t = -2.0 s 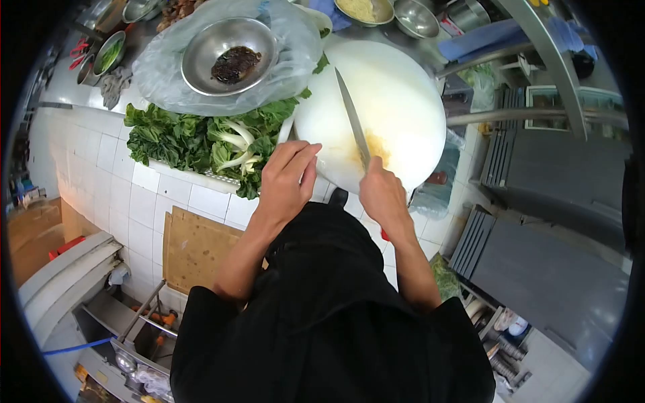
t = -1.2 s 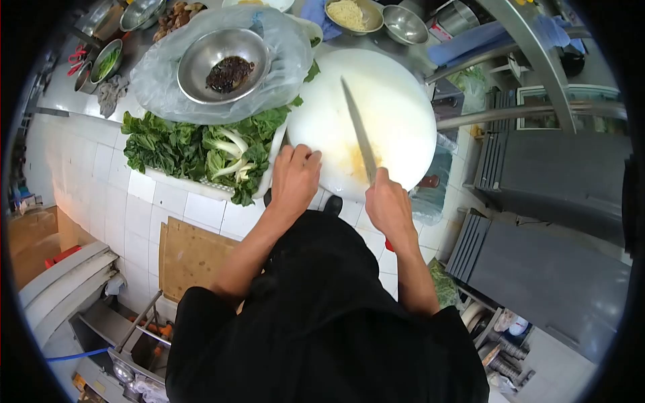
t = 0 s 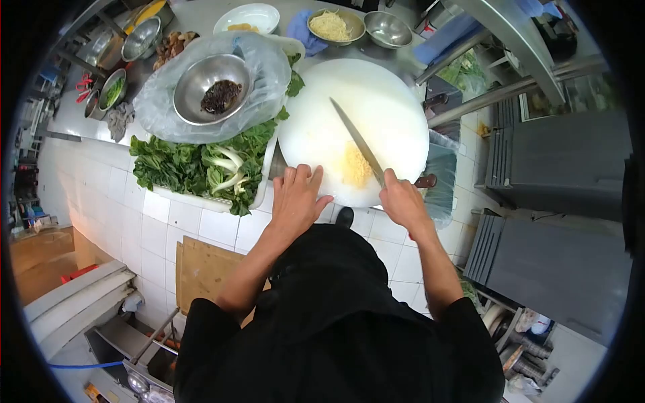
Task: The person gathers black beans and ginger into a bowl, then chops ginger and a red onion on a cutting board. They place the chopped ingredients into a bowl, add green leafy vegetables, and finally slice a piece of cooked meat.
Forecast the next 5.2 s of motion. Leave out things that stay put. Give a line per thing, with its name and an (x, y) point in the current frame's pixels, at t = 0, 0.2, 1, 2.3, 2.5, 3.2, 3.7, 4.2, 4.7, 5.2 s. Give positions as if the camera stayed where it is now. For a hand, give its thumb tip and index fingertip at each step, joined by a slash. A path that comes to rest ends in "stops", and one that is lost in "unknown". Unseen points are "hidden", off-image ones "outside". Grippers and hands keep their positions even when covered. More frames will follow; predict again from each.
chef's knife with red handle: (371, 159) (379, 146) (406, 163) (415, 182) (369, 196) (390, 110) (365, 139) stops
round white cutting board: (354, 130) (357, 130) (359, 132) (357, 144) stops
peeled red onion: hidden hidden hidden hidden hidden hidden hidden hidden (269, 148) (230, 219)
left hand: (328, 200)/(318, 171) (318, 169)/(299, 139) (370, 182)/(365, 167) (337, 148)/(333, 127) (327, 160)/(327, 142) (266, 287)/(267, 285) (212, 346)/(208, 341) (250, 309)/(245, 304) (287, 312)/(290, 312) (221, 281)/(209, 271)
right hand: (387, 190)/(390, 182) (397, 176)/(398, 168) (433, 193)/(429, 179) (426, 216)/(428, 207) (391, 221)/(392, 213) (415, 136)/(415, 125) (344, 232)/(345, 230) (285, 217)/(294, 216) (270, 153)/(270, 144) (230, 215)/(227, 214)

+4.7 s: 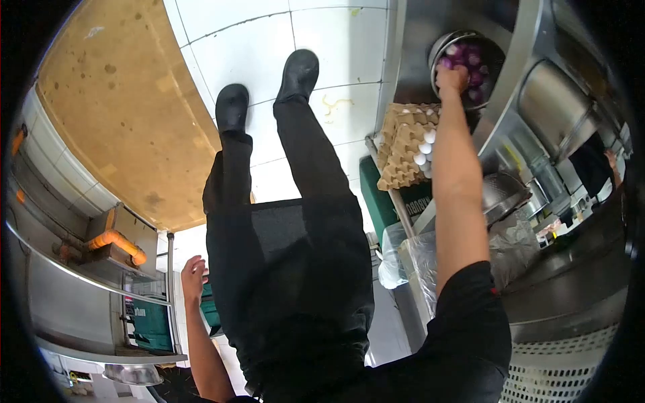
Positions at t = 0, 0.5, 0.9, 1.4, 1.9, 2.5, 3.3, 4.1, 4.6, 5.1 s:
chef's knife with red handle: (496, 361) (496, 361) (496, 361) (505, 331) (496, 354) (475, 370) (472, 387) (471, 389) (476, 380) (477, 365)
peeled red onion: (446, 63) (422, 224) outside (490, 336) (493, 340) (488, 341) stops
left hand: (202, 264)/(200, 257) (217, 358)/(196, 352) outside (475, 371)/(488, 373) (485, 373)/(494, 377) (485, 369)/(491, 375) stops
right hand: (439, 67)/(453, 66) (458, 292)/(452, 255) outside (472, 345)/(479, 345) (471, 365)/(485, 361) (452, 380)/(455, 375) (447, 393)/(448, 392) (446, 395)/(448, 393) (450, 386)/(452, 385) (454, 373)/(456, 370)

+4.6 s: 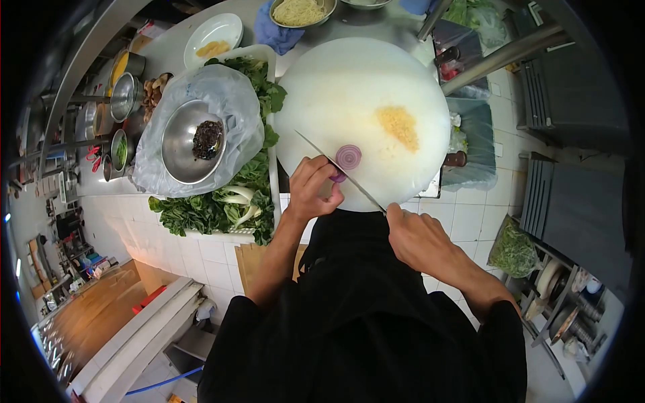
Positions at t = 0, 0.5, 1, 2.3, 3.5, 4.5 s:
chef's knife with red handle: (364, 192) (372, 187) (373, 202) (434, 230) (453, 208) (413, 204)
peeled red onion: (335, 174) (332, 173) (258, 147) outside hidden hidden
cut red onion slices and pieces: (349, 156) (349, 156) (349, 156) (349, 156) (345, 175) (347, 162)
left hand: (334, 182)/(335, 171) (335, 184)/(337, 172) (244, 218)/(181, 224) (331, 166)/(338, 156) (402, 192)/(415, 175) (347, 176)/(348, 162)
right hand: (402, 228)/(403, 223) (397, 209)/(397, 203) (401, 220)/(397, 205) (457, 238)/(448, 224) (469, 219)/(466, 205) (421, 224)/(428, 215)

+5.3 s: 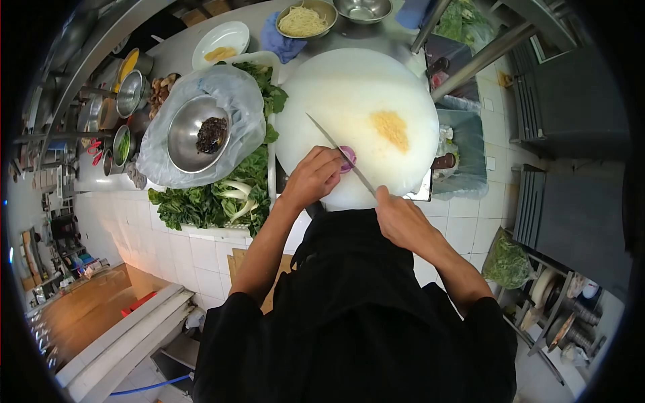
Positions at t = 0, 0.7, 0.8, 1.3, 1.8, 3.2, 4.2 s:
chef's knife with red handle: (363, 178) (421, 165) (421, 169) (393, 172) (376, 168) (368, 166) (369, 171)
cut red onion slices and pieces: (344, 159) (351, 157) (354, 150) (351, 150) (356, 151) (356, 149) (356, 144)
left hand: (335, 171)/(340, 165) (344, 167)/(359, 152) (352, 161)/(360, 141) (347, 166)/(350, 154) (349, 161)/(356, 155) (346, 161)/(353, 155) (341, 161)/(349, 154)
right hand: (388, 210)/(388, 204) (427, 202)/(435, 196) (429, 204)/(436, 199) (406, 203)/(413, 198) (397, 204)/(398, 197) (383, 195)/(385, 189) (388, 207)/(391, 202)

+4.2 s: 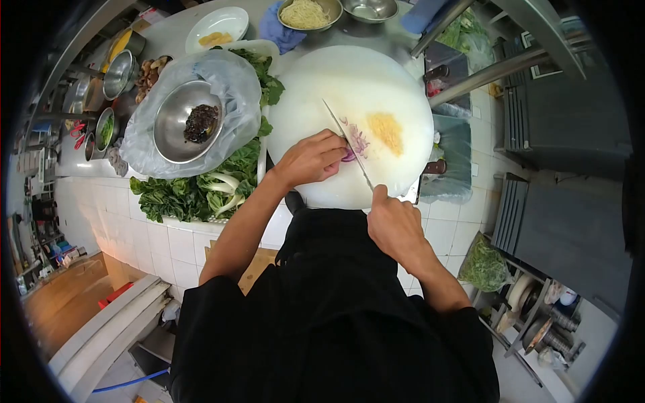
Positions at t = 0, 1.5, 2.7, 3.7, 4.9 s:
chef's knife with red handle: (364, 172) (359, 169) (360, 166) (357, 152) (351, 146)
right hand: (381, 210)/(385, 206) (375, 205)/(378, 201) (371, 191)/(374, 185) (368, 176)/(371, 168) (360, 167)/(363, 160)

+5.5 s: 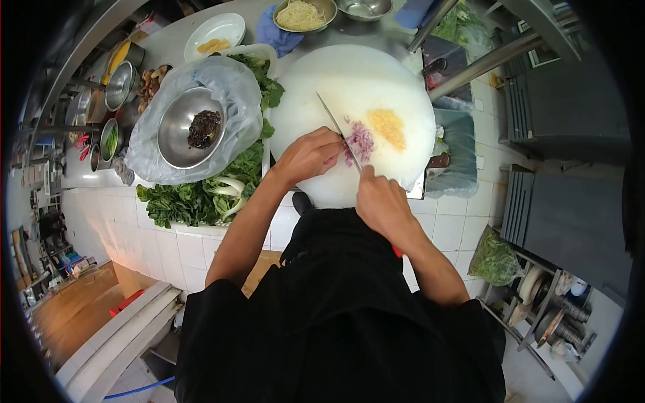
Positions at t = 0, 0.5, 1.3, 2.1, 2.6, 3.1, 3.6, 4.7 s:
chef's knife with red handle: (358, 165) (349, 152) (346, 144) (367, 148) (370, 145) (344, 154) (346, 155) (353, 153)
left hand: (333, 156)/(339, 151) (330, 156)/(336, 151) (285, 160)/(287, 154) (288, 179)/(286, 169) (323, 163)/(320, 157) (290, 191)/(293, 184) (296, 191)/(297, 185) (316, 198)/(311, 189)
right hand: (369, 190)/(371, 184) (361, 177)/(364, 168) (361, 168)/(363, 156) (379, 175)/(380, 166) (385, 171)/(387, 160) (366, 176)/(365, 164) (373, 178)/(369, 167) (372, 180)/(371, 167)

